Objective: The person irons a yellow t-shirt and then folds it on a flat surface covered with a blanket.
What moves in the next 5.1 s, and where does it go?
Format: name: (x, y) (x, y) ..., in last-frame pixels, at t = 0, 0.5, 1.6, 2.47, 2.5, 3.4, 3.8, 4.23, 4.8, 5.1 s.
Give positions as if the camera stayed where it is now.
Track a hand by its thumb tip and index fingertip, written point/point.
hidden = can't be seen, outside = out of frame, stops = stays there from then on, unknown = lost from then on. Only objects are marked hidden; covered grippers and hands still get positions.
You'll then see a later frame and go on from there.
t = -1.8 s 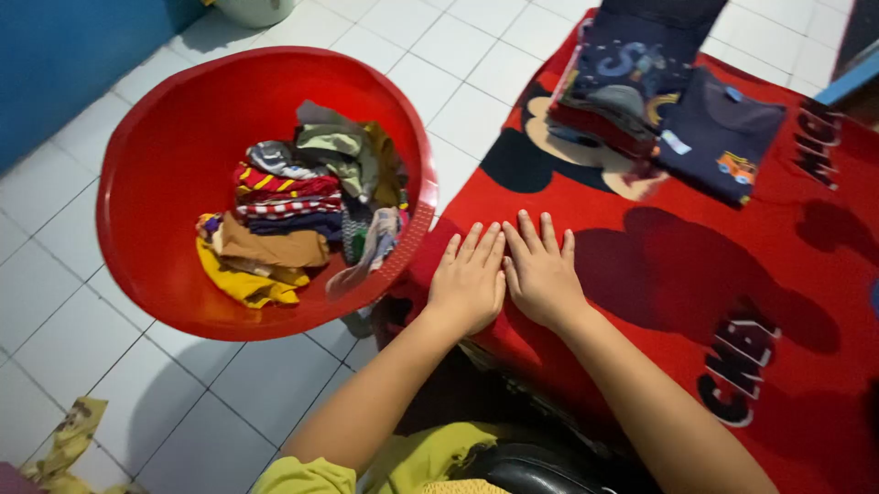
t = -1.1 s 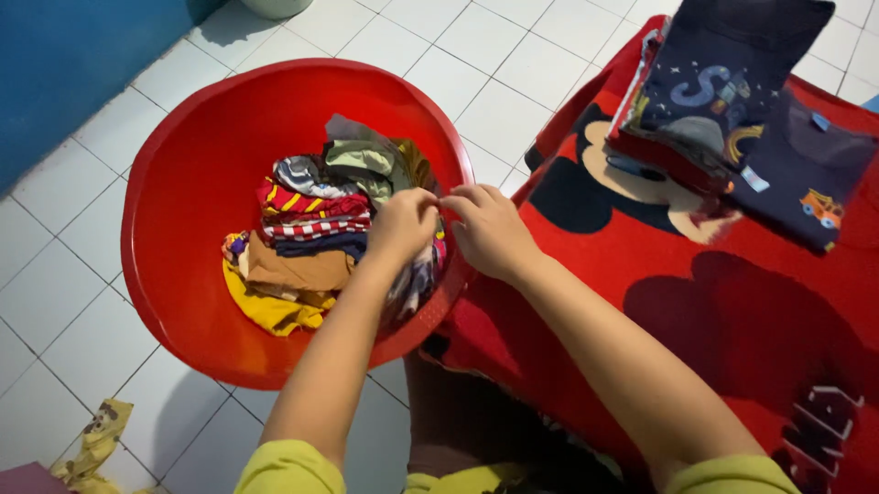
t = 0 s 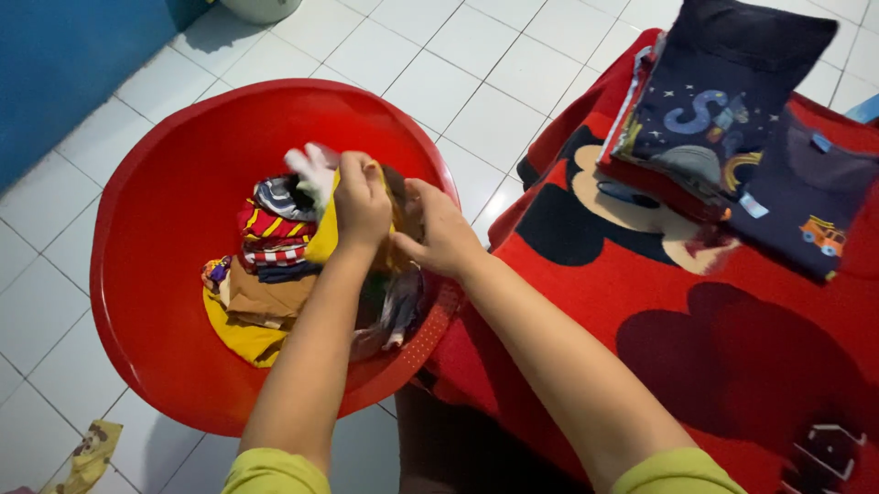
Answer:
yellow t-shirt: (343, 222) (477, 279) (791, 439) (758, 410) (756, 407) outside (807, 445) outside (825, 476) (812, 469)
left hand: (372, 163)/(368, 163) (517, 227)/(471, 201) outside outside outside outside (671, 441)/(646, 377) (716, 386)/(711, 370) (689, 316)/(695, 313) (673, 308)/(682, 297)
right hand: (398, 235)/(411, 181) (536, 232)/(542, 220) outside outside outside outside outside outside outside outside

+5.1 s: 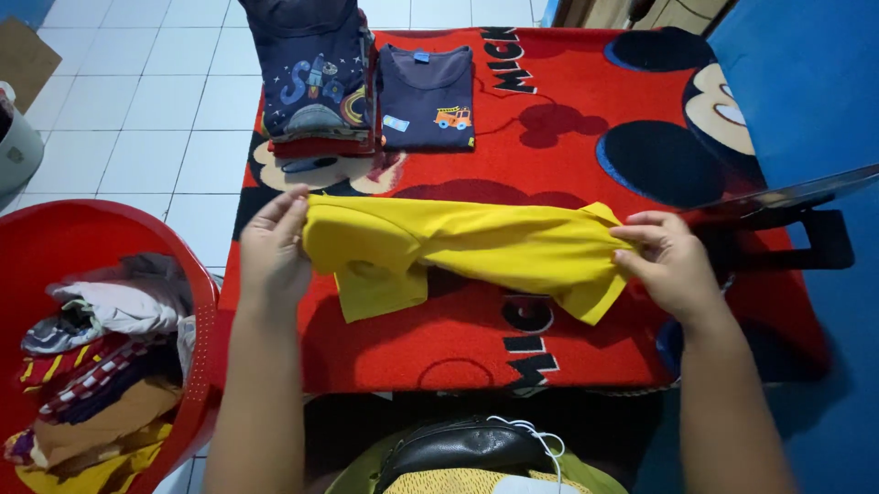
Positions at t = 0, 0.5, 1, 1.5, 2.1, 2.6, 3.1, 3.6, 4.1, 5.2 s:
yellow t-shirt: (464, 247) (481, 223) (501, 80) (459, 207) (469, 258) (470, 257) (474, 260) (481, 274) (485, 271) (482, 282)
left hand: (298, 199)/(306, 189) (326, 161)/(328, 151) (269, 65)/(269, 43) (331, 287)/(329, 275) (364, 293)/(348, 273) (442, 286)/(416, 237) (366, 245)/(327, 237) (380, 245)/(335, 224) (404, 153)/(402, 174) (393, 170)/(387, 171)
right hand: (617, 254)/(614, 233) (674, 175)/(667, 162) (734, 90)/(724, 83) (632, 300)/(626, 290) (590, 299)/(597, 285) (533, 267)/(554, 223) (590, 244)/(616, 232) (596, 232)/(625, 206) (586, 168)/(577, 191) (599, 178)/(603, 184)

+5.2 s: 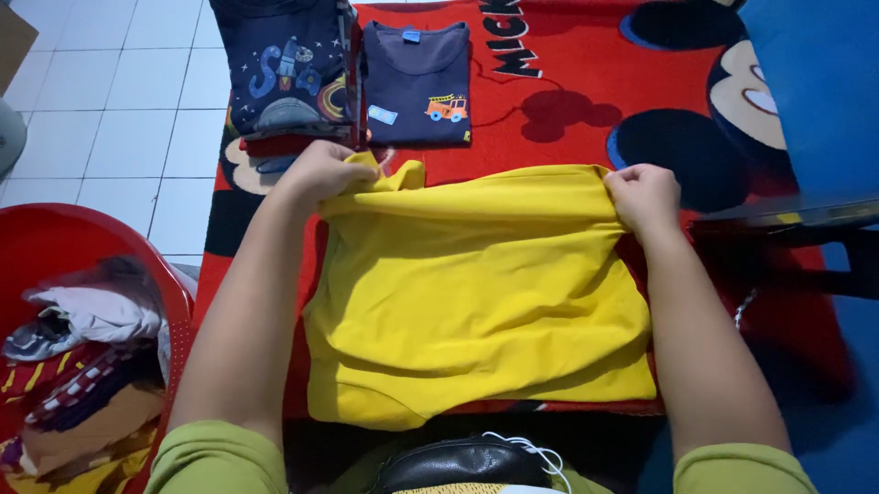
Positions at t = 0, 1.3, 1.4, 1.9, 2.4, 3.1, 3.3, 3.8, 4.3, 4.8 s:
yellow t-shirt: (478, 291) (470, 257) (470, 260) (473, 255) (472, 266) (467, 269) (462, 273) (471, 280) (471, 283) (472, 271)
left hand: (378, 173)/(373, 172) (320, 69)/(308, 53) (324, 78)/(306, 58) (461, 300)/(454, 253) (399, 294)/(368, 252) (323, 305)/(306, 311) (310, 305)/(302, 314) (333, 358)/(297, 312) (328, 355)/(280, 306) (444, 303)/(416, 250)
right hand: (609, 174)/(613, 180) (637, 121)/(619, 118) (605, 140)/(613, 118) (514, 299)/(519, 250) (606, 298)/(641, 266) (606, 344)/(612, 337) (629, 348)/(626, 353) (651, 394)/(635, 383) (647, 352)/(676, 333) (492, 291)/(505, 232)

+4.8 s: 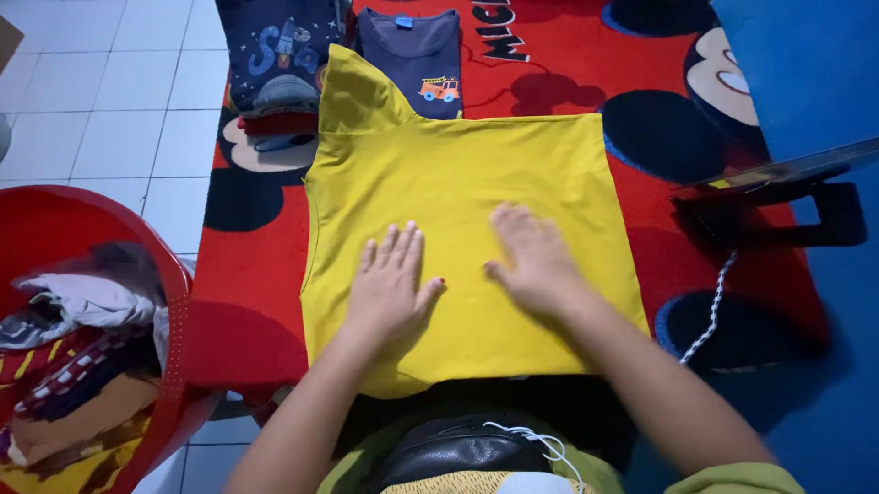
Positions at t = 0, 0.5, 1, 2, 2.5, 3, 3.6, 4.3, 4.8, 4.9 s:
clothes iron: (773, 203) (773, 203) (773, 203) (773, 203) (773, 203) (773, 203) (773, 203) (692, 173) (500, 278) (478, 273)
left hand: (441, 278)/(413, 229) (398, 258)/(358, 216) (400, 259)/(362, 218) (399, 260)/(361, 218) (399, 260)/(361, 218) (424, 268)/(390, 223) (549, 321)/(534, 259) (398, 307)/(373, 257) (349, 293)/(327, 260) (348, 292)/(326, 259)
right hand: (487, 266)/(498, 211) (573, 170)/(610, 148) (584, 146)/(599, 131) (539, 170)/(575, 136) (503, 275)/(521, 225) (599, 264)/(608, 232) (829, 263)/(843, 263) (791, 137)/(741, 157) (475, 253)/(504, 258) (451, 247)/(485, 258)

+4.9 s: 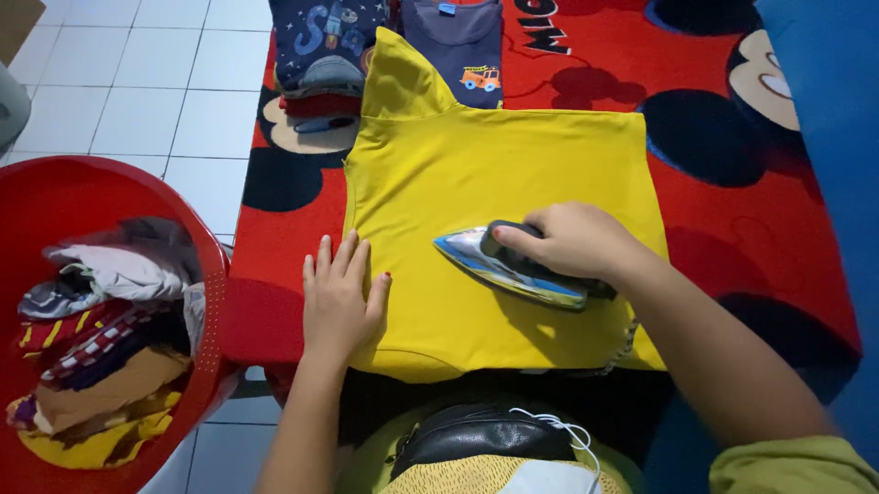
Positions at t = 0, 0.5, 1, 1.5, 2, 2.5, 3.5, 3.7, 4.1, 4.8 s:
clothes iron: (519, 265) (507, 265) (568, 280) (486, 289) (585, 294) (496, 313) (501, 320) (530, 313) (579, 301) (470, 299)
left hand: (384, 277)/(363, 243) (382, 276)/(363, 243) (383, 277)/(363, 243) (366, 271)/(361, 242) (364, 271)/(356, 245) (355, 263)/(342, 241) (348, 272)/(334, 252) stops
right hand: (498, 237)/(525, 250) (475, 235)/(505, 250) (549, 256)/(570, 269) (456, 277)/(481, 275) (585, 289)/(611, 298) (475, 317)/(509, 309) (483, 328)/(518, 320) (515, 317)/(544, 308) (573, 295)/(593, 284) (443, 293)/(475, 288)

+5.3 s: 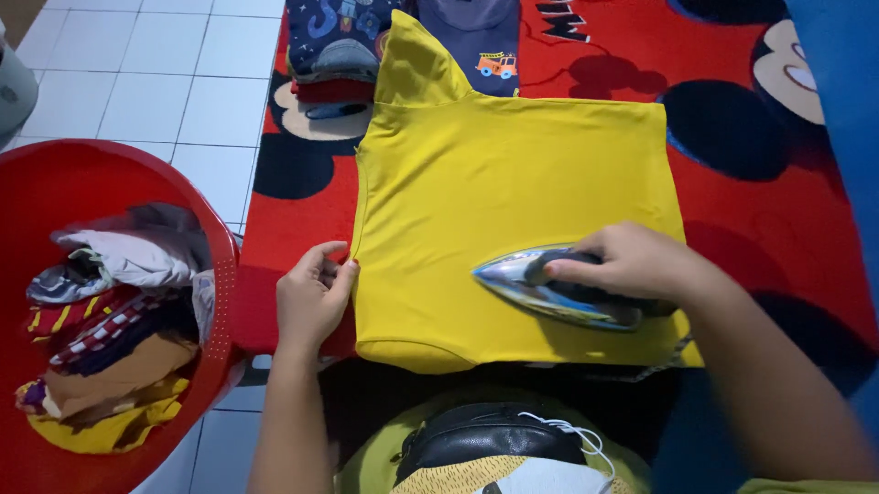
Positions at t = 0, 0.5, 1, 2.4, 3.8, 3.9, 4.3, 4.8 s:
clothes iron: (563, 287) (504, 288) (446, 291) (516, 301) (560, 277) (575, 261) (577, 229) (489, 277)
left hand: (352, 263)/(343, 248) (349, 262)/(339, 247) (328, 258)/(322, 247) (337, 258)/(333, 250) (357, 252)/(345, 223) (357, 253)/(345, 223) (358, 252)/(342, 242) (349, 247)/(339, 255)
right hand: (545, 276)/(568, 270) (481, 278)/(511, 279) (407, 279)/(454, 284) (493, 297)/(519, 290) (542, 253)/(564, 258) (563, 226)/(587, 240) (565, 178)/(592, 210) (462, 268)/(499, 269)

